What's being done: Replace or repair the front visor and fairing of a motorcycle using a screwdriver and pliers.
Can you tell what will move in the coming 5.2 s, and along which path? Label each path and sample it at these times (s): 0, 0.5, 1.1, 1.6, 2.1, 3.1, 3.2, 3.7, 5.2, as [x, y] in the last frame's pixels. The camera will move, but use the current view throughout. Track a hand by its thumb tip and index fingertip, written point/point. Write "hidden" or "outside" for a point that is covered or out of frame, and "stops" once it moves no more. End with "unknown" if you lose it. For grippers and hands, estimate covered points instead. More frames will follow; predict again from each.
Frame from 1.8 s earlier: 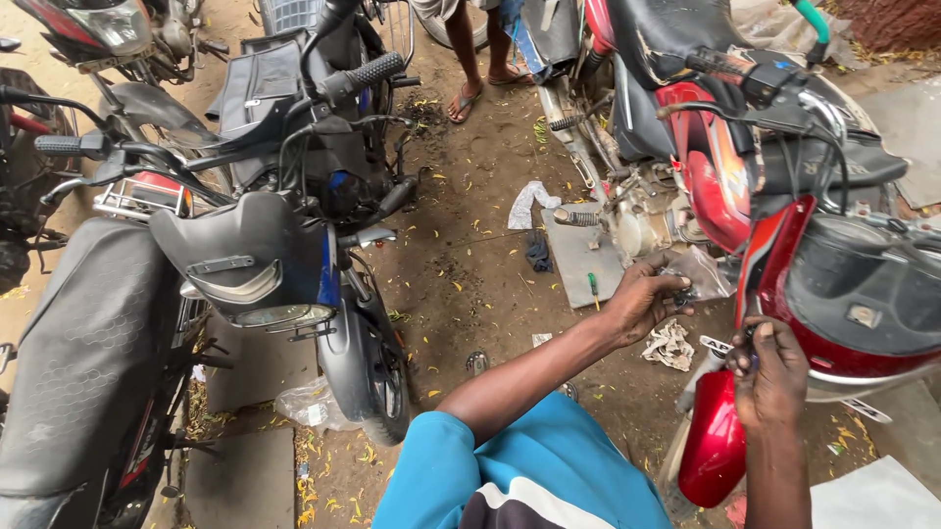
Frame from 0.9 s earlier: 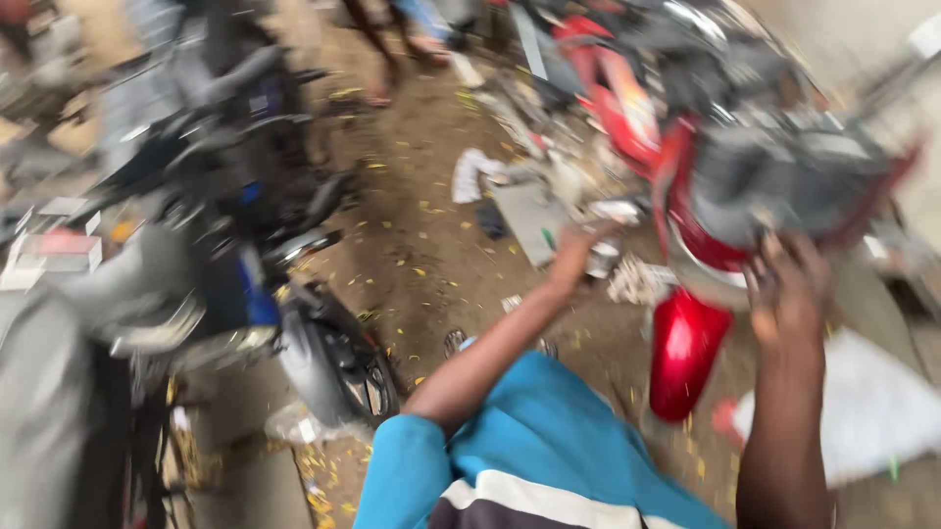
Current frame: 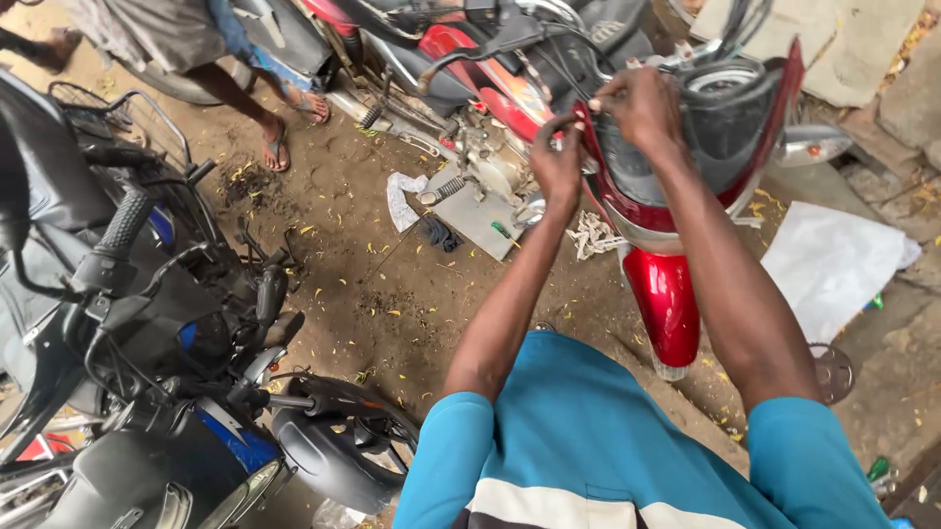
clear plastic bag of fasteners: hidden hidden hidden hidden [611, 143] hidden hidden hidden [550, 132]
left hand: [579, 125]/[574, 115] [612, 134]/[609, 124] [609, 138]/[604, 132] [603, 141]/[601, 139] [613, 112]/[608, 93] [634, 111]/[639, 102] [635, 111]/[642, 102] [626, 114]/[638, 100] [578, 114]/[587, 94]
right hand: [596, 103]/[600, 91] [635, 126]/[646, 120] [620, 146]/[630, 126] [619, 143]/[629, 124] [623, 146]/[632, 124] [633, 137]/[643, 118] [634, 136]/[645, 118] [684, 181]/[692, 167] [616, 145]/[616, 134]

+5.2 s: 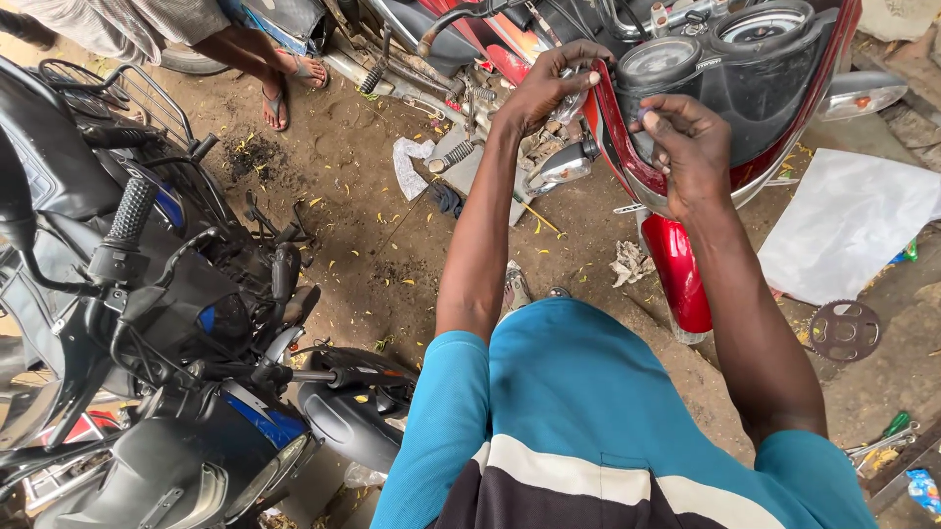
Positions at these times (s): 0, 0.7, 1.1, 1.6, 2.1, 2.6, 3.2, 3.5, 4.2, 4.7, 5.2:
clear plastic bag of fasteners: [569, 106] [578, 107] [583, 99] [586, 93] [590, 88] [594, 132] [576, 171] [589, 175] [551, 141] [531, 118] [510, 118]
small purple visor fastener: [644, 116] [619, 92] [633, 93] [640, 92] [648, 91] [622, 103] [613, 121] [613, 126] [609, 107] [635, 106] [603, 109]
left hand: [599, 84]/[608, 61] [611, 75]/[623, 65] [626, 62]/[634, 67] [632, 73]/[633, 76] [634, 69]/[633, 72] [628, 75]/[622, 74] [609, 132]/[608, 105] [602, 132]/[599, 119] [513, 132]/[527, 122] [533, 153]/[485, 136] [514, 155]/[478, 138]
right hand: [645, 118]/[644, 106] [619, 105]/[628, 82] [640, 100]/[648, 87] [658, 101]/[662, 78] [652, 99]/[653, 85] [631, 112]/[648, 97] [618, 127]/[618, 106] [619, 137]/[619, 112] [615, 119]/[607, 98] [644, 111]/[631, 98] [612, 117]/[601, 99]

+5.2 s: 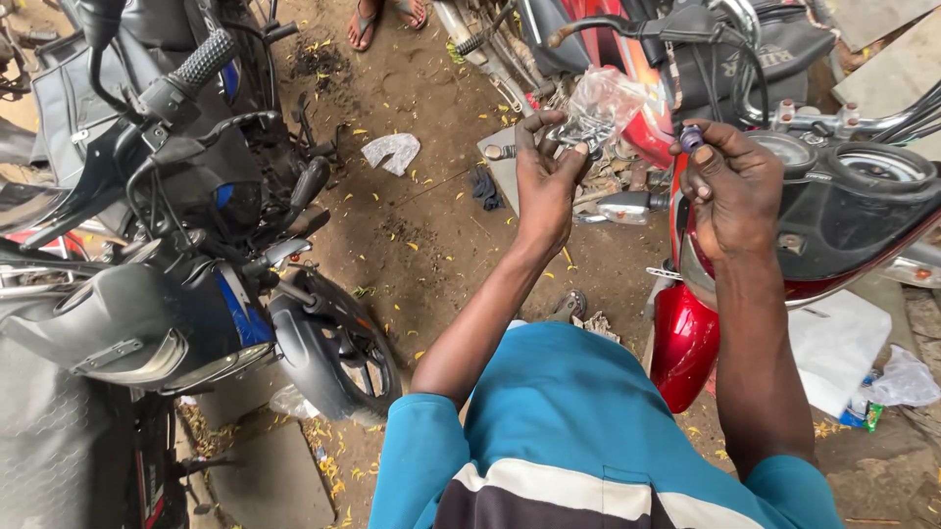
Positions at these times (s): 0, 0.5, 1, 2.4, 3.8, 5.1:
clear plastic bag of fasteners: [597, 112] [597, 203] [582, 214] [564, 227] [564, 227] [575, 233]
small purple visor fastener: [690, 138] [647, 147] [677, 181] [657, 194] hidden hidden
small purple visor fastener: hidden hidden [616, 168] [586, 172] [597, 184] [619, 199]
left hand: [584, 148]/[558, 117] [626, 168]/[626, 135] [608, 183]/[610, 147] [573, 187]/[570, 169] [587, 189]/[594, 170] [609, 203]/[588, 159]
right hand: [696, 149]/[691, 129] [652, 161]/[652, 134] [624, 174]/[628, 142] [595, 184]/[609, 148] [612, 188]/[611, 169] [627, 195]/[629, 180]

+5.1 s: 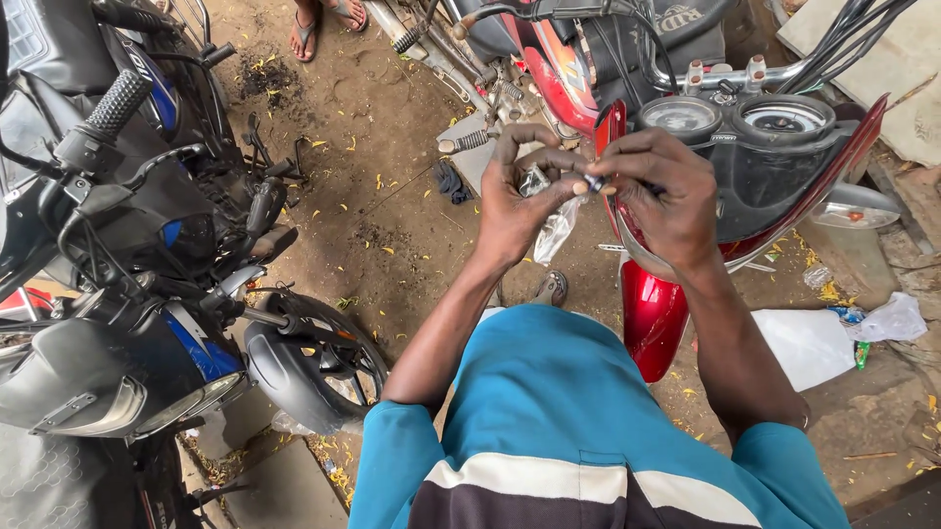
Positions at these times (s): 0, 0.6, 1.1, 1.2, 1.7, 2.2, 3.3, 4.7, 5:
clear plastic bag of fasteners: [553, 220] [568, 223] [588, 212] [588, 211] [596, 187] [584, 157] [600, 116] stops
small purple visor fastener: [594, 181] [600, 172] [604, 151] [605, 152] [614, 134] [659, 83] [644, 70] [641, 75] hidden
left hand: [584, 186]/[558, 143] [590, 187]/[583, 159] [600, 170]/[596, 141] [603, 169]/[597, 141] [607, 151]/[603, 130] [596, 123]/[598, 95] [628, 73]/[643, 57] [627, 87]/[644, 66] [628, 84]/[645, 61]
right hand: [602, 176]/[601, 160] [613, 168]/[621, 152] [610, 167]/[619, 153] [613, 165]/[619, 152] [621, 146]/[623, 132] [657, 88]/[662, 81] [651, 72]/[656, 68] [648, 85]/[653, 77] [647, 85]/[657, 84]

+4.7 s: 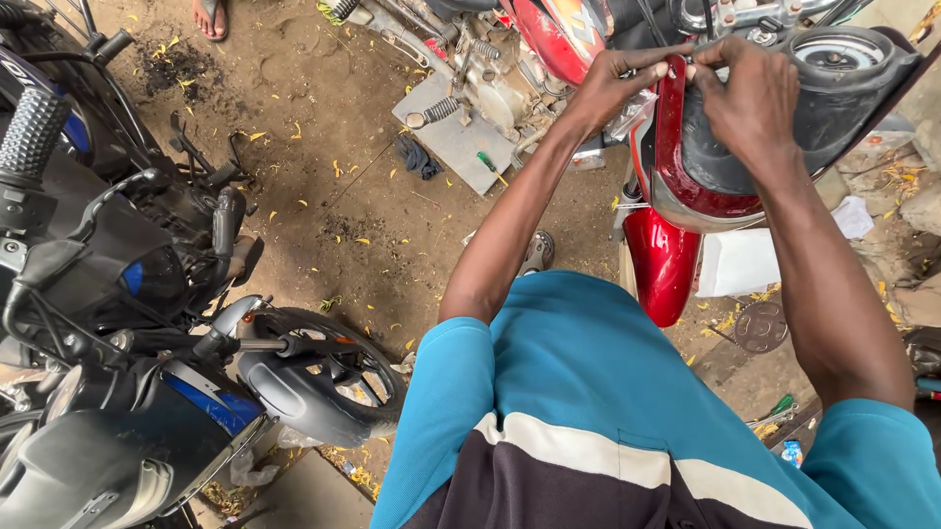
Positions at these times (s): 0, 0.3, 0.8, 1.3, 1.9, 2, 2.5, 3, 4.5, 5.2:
clear plastic bag of fasteners: [631, 116] [637, 112] [635, 123] [667, 156] [660, 152] [667, 151] [668, 151] [666, 151] [644, 147] [615, 133]
left hand: [667, 74]/[683, 46] [670, 72]/[686, 42] [643, 77]/[635, 54] [659, 111]/[640, 94] [650, 108]/[622, 85] [656, 106]/[629, 83] [653, 108]/[633, 83] [652, 106]/[631, 93] [627, 103]/[618, 73] [636, 85]/[622, 44]
right hand: [697, 73]/[702, 63] [696, 73]/[707, 70] [683, 72]/[683, 48] [676, 86]/[673, 65] [669, 84]/[667, 67] [669, 84]/[666, 66] [670, 77]/[666, 70] [664, 75]/[661, 61] [648, 69]/[645, 64] [651, 60]/[649, 48]

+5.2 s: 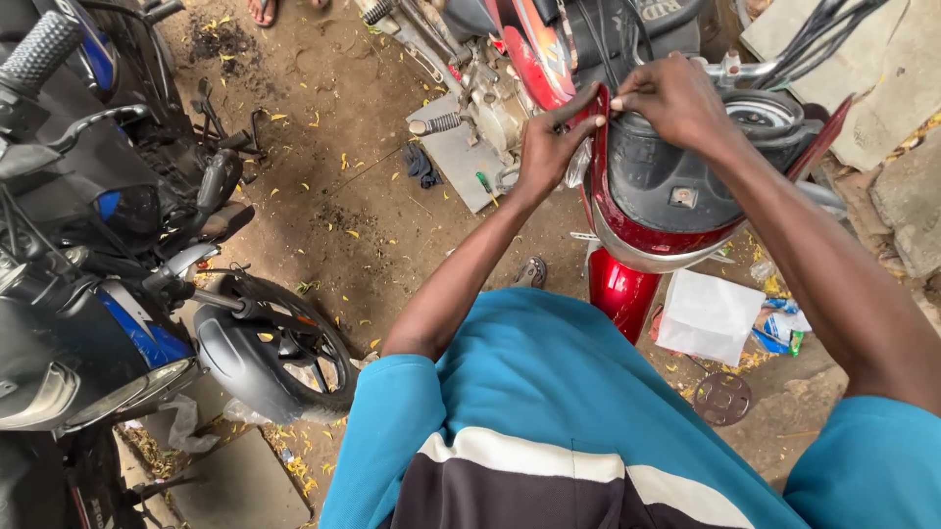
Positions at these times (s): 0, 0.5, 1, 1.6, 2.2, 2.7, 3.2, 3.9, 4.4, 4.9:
clear plastic bag of fasteners: [578, 162] [579, 115] [578, 107] [577, 105] [577, 109] [583, 104] [585, 107] [586, 106] [588, 112] [585, 159]
left hand: [602, 122]/[595, 83] [606, 78]/[612, 68] [612, 69]/[623, 57] [613, 72]/[621, 68] [615, 79]/[629, 71] [618, 67]/[632, 69] [617, 64]/[629, 67] [616, 70]/[625, 64] [623, 81]/[631, 74] [610, 119]/[596, 75]
right hand: [620, 103]/[621, 94] [636, 78]/[634, 77] [636, 82]/[639, 71] [620, 90]/[638, 74] [618, 99]/[639, 84] [618, 95]/[641, 85] [616, 98]/[644, 87] [617, 100]/[636, 89] [635, 94]/[643, 83] [625, 99]/[621, 75]

